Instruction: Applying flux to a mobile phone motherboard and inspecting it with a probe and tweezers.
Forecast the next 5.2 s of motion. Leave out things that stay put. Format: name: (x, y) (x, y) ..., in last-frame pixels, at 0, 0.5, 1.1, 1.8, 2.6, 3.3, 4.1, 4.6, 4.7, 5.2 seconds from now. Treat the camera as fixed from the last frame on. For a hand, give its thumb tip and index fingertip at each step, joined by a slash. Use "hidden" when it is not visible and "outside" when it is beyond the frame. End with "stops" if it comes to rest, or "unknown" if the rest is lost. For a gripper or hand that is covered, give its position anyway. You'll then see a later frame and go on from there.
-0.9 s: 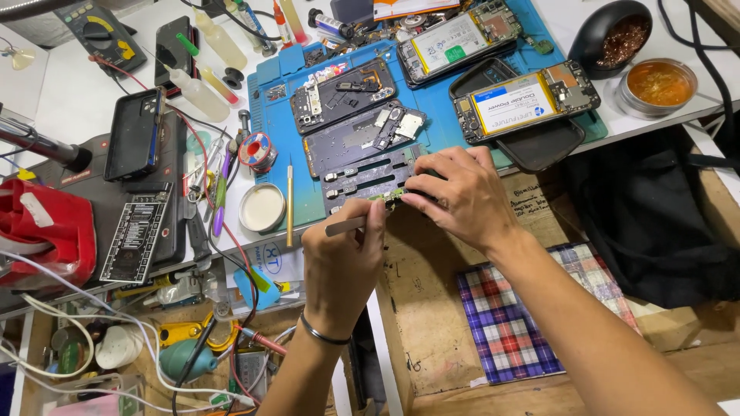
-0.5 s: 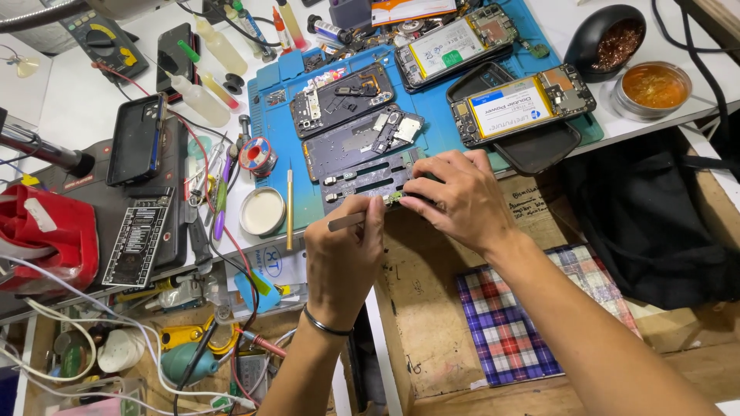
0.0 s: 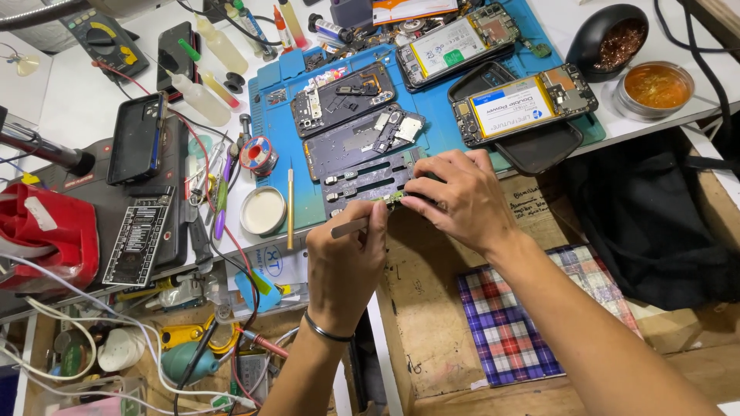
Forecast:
metal tweezers: (356, 224) (356, 290) (337, 299) (262, 311) (353, 220) (442, 151) (478, 134) (448, 136) (446, 139) (440, 145)
left hand: (378, 202)/(386, 222) (372, 294)/(369, 281) (345, 307)/(344, 295) (273, 283)/(280, 279) (367, 267)/(370, 233) (302, 241)/(279, 229) (294, 235)/(280, 224) (370, 220)/(365, 197) (368, 217)/(364, 198) (365, 215)/(366, 204)
right hand: (405, 197)/(409, 191) (404, 205)/(407, 189) (404, 208)/(405, 188) (402, 212)/(400, 215) (386, 248)/(349, 265) (440, 175)/(444, 219) (478, 148)/(474, 171) (441, 172)/(453, 169) (439, 175)/(458, 179) (435, 177)/(457, 187)

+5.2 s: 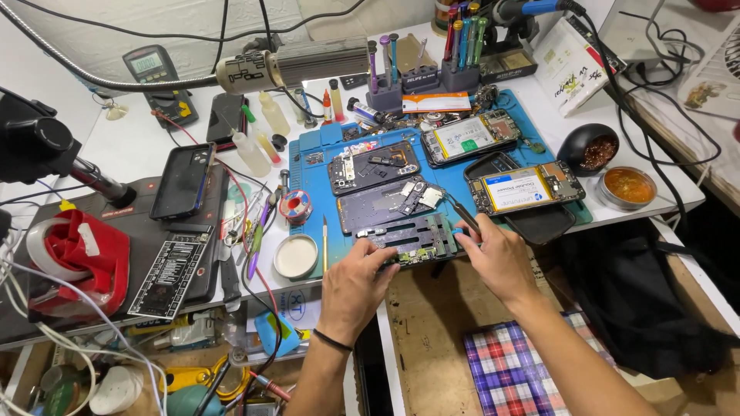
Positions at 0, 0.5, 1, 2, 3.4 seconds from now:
thin wooden-handled brush: (325, 246) (325, 246) (325, 246) (329, 248) (405, 252)
left hand: (394, 265)/(395, 256) (393, 266)/(394, 257) (396, 265)/(395, 252) (340, 273)/(330, 264) (403, 275)/(398, 248)
right hand: (455, 238)/(475, 247) (458, 240)/(466, 236) (459, 238)/(478, 249) (463, 240)/(467, 230) (458, 243)/(463, 226)

